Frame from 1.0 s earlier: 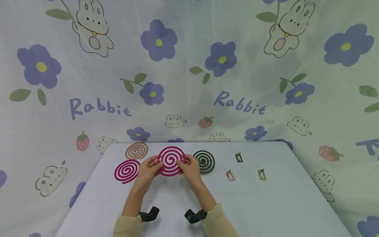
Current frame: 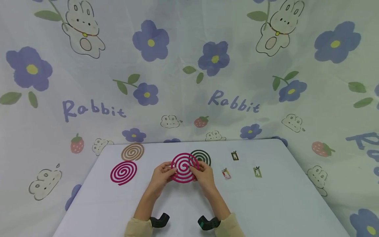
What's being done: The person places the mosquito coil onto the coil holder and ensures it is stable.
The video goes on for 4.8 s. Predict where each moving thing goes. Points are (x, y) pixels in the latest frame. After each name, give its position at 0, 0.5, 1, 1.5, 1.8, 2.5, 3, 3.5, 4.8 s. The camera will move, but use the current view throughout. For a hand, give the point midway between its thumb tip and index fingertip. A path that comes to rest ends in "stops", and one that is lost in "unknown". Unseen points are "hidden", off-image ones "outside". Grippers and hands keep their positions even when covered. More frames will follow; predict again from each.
magenta mosquito coil: (184, 167) (194, 171) (199, 173) (206, 173) (209, 174) (216, 175) (220, 172) (223, 172) (226, 169)
left hand: (172, 168) (180, 169) (187, 172) (194, 173) (198, 175) (205, 174) (209, 172) (213, 172) (217, 166)
right hand: (188, 166) (197, 169) (202, 169) (209, 170) (211, 171) (217, 170) (221, 170) (223, 170) (227, 167)

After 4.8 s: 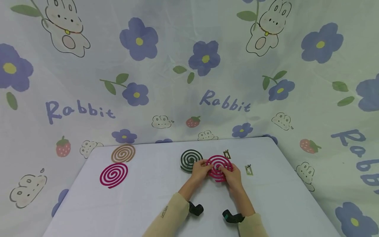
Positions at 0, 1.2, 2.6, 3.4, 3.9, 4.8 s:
left hand: (209, 165) (210, 166) (210, 167) (209, 167) (208, 169) (204, 172)
right hand: (219, 166) (219, 168) (220, 168) (220, 168) (222, 170) (226, 175)

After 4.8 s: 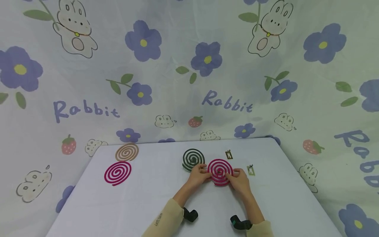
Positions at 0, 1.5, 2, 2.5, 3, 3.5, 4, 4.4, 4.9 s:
left hand: (206, 172) (181, 186) (164, 190) (142, 192) (123, 194) (111, 190) (103, 177) (101, 172) (101, 174)
right hand: (228, 174) (216, 184) (198, 186) (182, 189) (168, 195) (154, 195) (149, 196) (145, 197) (135, 198)

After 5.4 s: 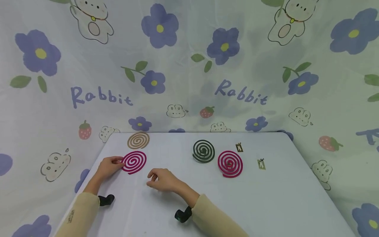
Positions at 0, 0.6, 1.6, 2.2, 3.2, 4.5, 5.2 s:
magenta mosquito coil: (134, 162) (140, 165) (145, 167) (145, 168) (148, 165) (165, 161) (177, 160)
left hand: (117, 163) (124, 165) (129, 168) (130, 168) (135, 161) (154, 160) (167, 159)
right hand: (143, 184) (145, 182) (149, 173) (150, 171) (151, 165) (168, 157) (180, 157)

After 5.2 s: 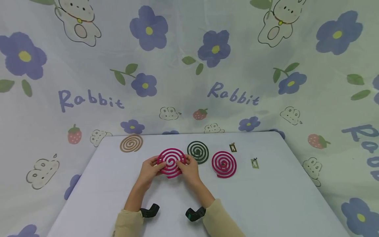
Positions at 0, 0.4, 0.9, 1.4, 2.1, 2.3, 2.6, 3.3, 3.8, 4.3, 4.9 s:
magenta mosquito coil: (171, 163) (181, 162) (193, 163) (203, 163) (215, 162) (220, 162) (224, 161) (234, 159) (240, 153) (251, 139) (261, 138)
left hand: (161, 161) (170, 161) (182, 161) (193, 160) (206, 157) (210, 158) (214, 156) (224, 154) (231, 147) (243, 132) (251, 131)
right hand: (174, 160) (183, 160) (195, 160) (206, 162) (217, 160) (220, 160) (224, 160) (236, 159) (242, 152) (254, 139) (263, 138)

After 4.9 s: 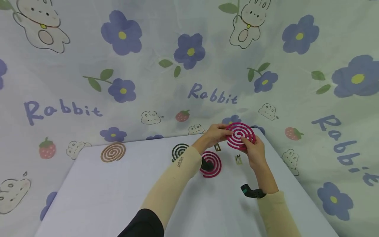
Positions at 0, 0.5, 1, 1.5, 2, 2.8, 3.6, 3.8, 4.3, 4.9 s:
magenta mosquito coil: (240, 136) (241, 142) (241, 148) (241, 152) (241, 155) stops
left hand: (231, 130) (233, 137) (233, 144) (234, 149) (234, 152) stops
right hand: (243, 135) (244, 141) (244, 147) (245, 152) (244, 154) stops

